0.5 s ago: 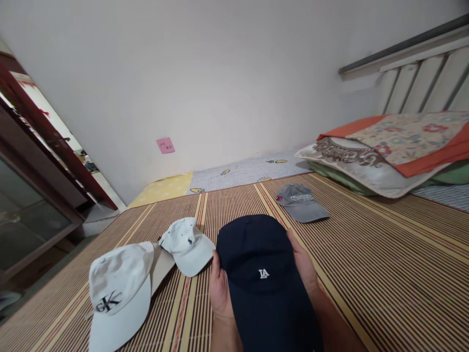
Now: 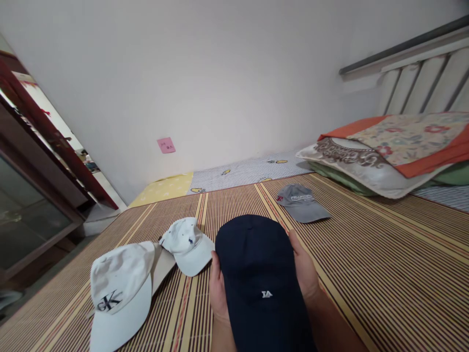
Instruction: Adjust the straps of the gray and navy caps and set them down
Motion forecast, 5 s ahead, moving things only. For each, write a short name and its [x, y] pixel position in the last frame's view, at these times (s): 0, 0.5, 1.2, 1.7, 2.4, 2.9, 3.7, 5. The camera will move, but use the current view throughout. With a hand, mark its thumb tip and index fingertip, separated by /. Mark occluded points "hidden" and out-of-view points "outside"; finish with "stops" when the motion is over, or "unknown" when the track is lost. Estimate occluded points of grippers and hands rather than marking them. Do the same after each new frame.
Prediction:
navy baseball cap: [262, 283] [266, 276] [262, 272] [262, 281] [267, 279] [267, 278] [269, 279] [288, 269]
left hand: [220, 252]/[232, 238] [220, 254]/[237, 239] [212, 253]/[228, 235] [211, 257]/[228, 237] [210, 255]/[233, 240] [214, 252]/[236, 235] [221, 253]/[231, 236] [254, 281]/[244, 249]
right hand: [283, 232]/[262, 230] [284, 234]/[262, 233] [285, 233]/[264, 229] [285, 232]/[261, 227] [285, 233]/[264, 231] [289, 231]/[264, 228] [294, 226]/[273, 219] [314, 223]/[293, 215]

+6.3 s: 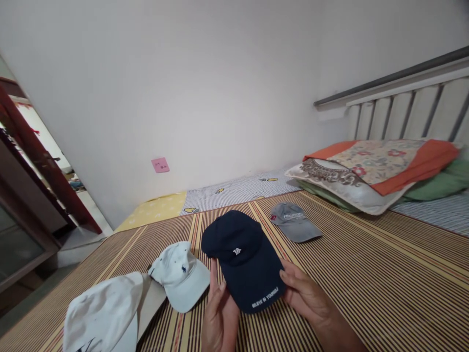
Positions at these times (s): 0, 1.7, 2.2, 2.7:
navy baseball cap: [242, 258] [256, 231] stops
left hand: [225, 281]/[212, 260] [232, 285]/[232, 274] [234, 285]/[235, 276] [234, 284]/[235, 276]
right hand: [276, 270]/[263, 256] [283, 244]/[283, 247] [307, 230]/[307, 231] unknown

